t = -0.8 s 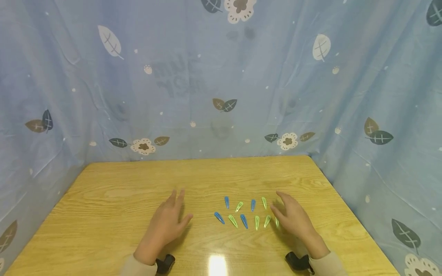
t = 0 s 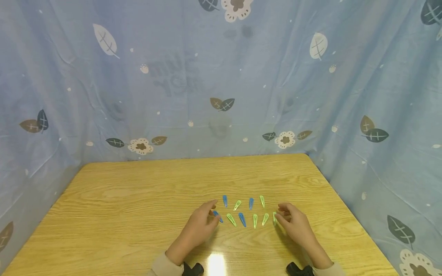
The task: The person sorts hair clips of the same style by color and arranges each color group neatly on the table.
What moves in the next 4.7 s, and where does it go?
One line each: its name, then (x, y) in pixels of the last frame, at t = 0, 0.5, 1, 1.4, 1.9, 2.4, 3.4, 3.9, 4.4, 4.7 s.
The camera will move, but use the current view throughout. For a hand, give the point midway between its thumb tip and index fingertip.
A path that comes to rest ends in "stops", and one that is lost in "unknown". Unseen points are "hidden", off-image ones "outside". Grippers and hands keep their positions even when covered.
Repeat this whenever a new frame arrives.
light green snap hair clip: (231, 219) (231, 219) (232, 219) (231, 219) (232, 219) (231, 219) (231, 218) (232, 217) (228, 213) (220, 203)
left hand: (219, 211) (230, 221) (233, 221) (234, 222) (234, 222) (233, 222) (231, 221) (231, 221) (227, 215) (221, 205)

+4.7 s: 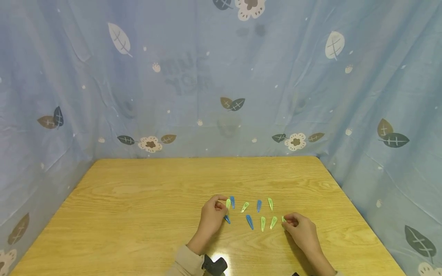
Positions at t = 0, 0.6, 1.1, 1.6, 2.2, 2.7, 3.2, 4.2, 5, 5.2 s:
light green snap hair clip: (228, 204) (215, 191) (210, 180) stops
light green snap hair clip: (283, 219) (283, 220) (283, 220) (283, 220) (283, 220) (283, 219) (284, 220) (269, 203) (236, 184) (227, 181)
left hand: (228, 206) (215, 192) (210, 180) stops
right hand: (286, 224) (286, 224) (286, 224) (286, 224) (285, 223) (286, 223) (287, 223) (271, 205) (238, 184) (229, 180)

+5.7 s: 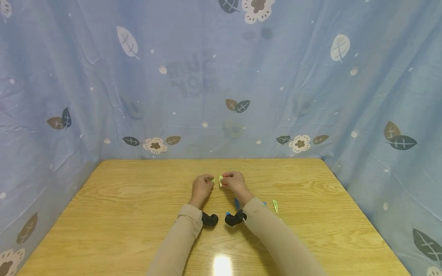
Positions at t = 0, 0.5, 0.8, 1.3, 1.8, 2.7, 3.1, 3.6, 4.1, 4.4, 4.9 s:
right hand: (222, 179) (219, 179) (218, 180) (218, 181) (222, 178) (255, 191) (271, 206) (285, 219) (283, 223) stops

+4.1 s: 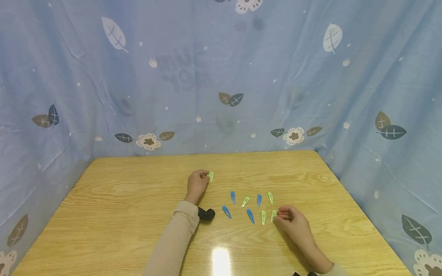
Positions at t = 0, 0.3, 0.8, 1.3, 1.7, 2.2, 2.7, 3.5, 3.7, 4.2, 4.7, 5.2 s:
light green snap hair clip: (274, 215) (273, 214) (275, 215) (275, 215) (273, 209) (259, 196) (248, 190) (224, 179) (220, 176) (216, 176) stops
right hand: (278, 215) (276, 215) (276, 217) (277, 216) (275, 209) (261, 197) (250, 190) (225, 177) (222, 175) (218, 175) stops

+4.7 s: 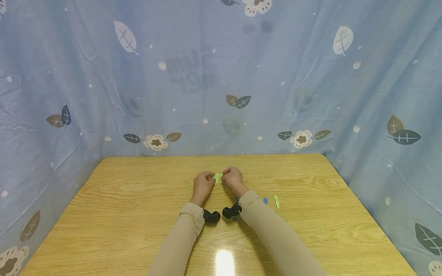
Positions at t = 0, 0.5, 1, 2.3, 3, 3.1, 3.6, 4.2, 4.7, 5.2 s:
right hand: (223, 177) (223, 177) (223, 177) (258, 184) (281, 192) (282, 194) (281, 198) stops

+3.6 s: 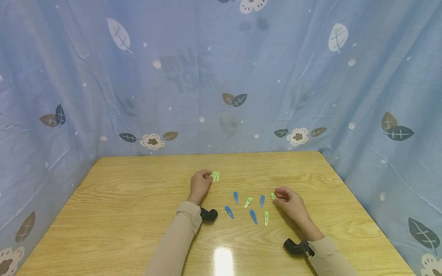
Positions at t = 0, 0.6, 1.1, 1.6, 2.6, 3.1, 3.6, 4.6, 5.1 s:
light green snap hair clip: (274, 197) (273, 196) (273, 196) (272, 196) (253, 186) (240, 182) (227, 177) (221, 176) (220, 176)
right hand: (277, 196) (276, 198) (277, 199) (276, 197) (255, 186) (242, 182) (230, 177) (223, 176) (223, 176)

